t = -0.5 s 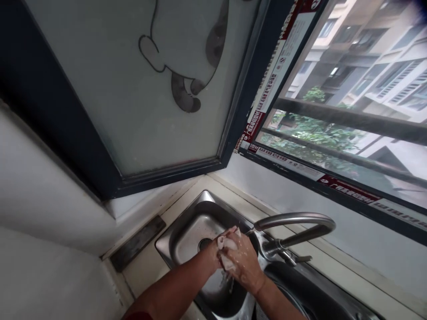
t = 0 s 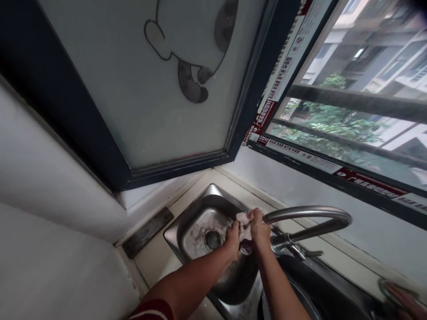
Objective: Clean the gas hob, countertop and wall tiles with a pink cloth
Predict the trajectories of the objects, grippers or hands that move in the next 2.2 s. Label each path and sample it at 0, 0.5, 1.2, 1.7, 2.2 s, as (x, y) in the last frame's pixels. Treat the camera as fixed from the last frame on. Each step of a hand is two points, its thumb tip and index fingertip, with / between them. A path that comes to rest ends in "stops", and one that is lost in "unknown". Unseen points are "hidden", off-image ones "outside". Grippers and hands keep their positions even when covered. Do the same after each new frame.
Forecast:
pink cloth: (245, 228) (245, 230) (225, 227) (247, 248) (247, 250)
right hand: (253, 210)/(247, 216) (256, 215)/(245, 211) (232, 224)/(231, 226) (247, 217)/(242, 224) (250, 240)/(251, 236)

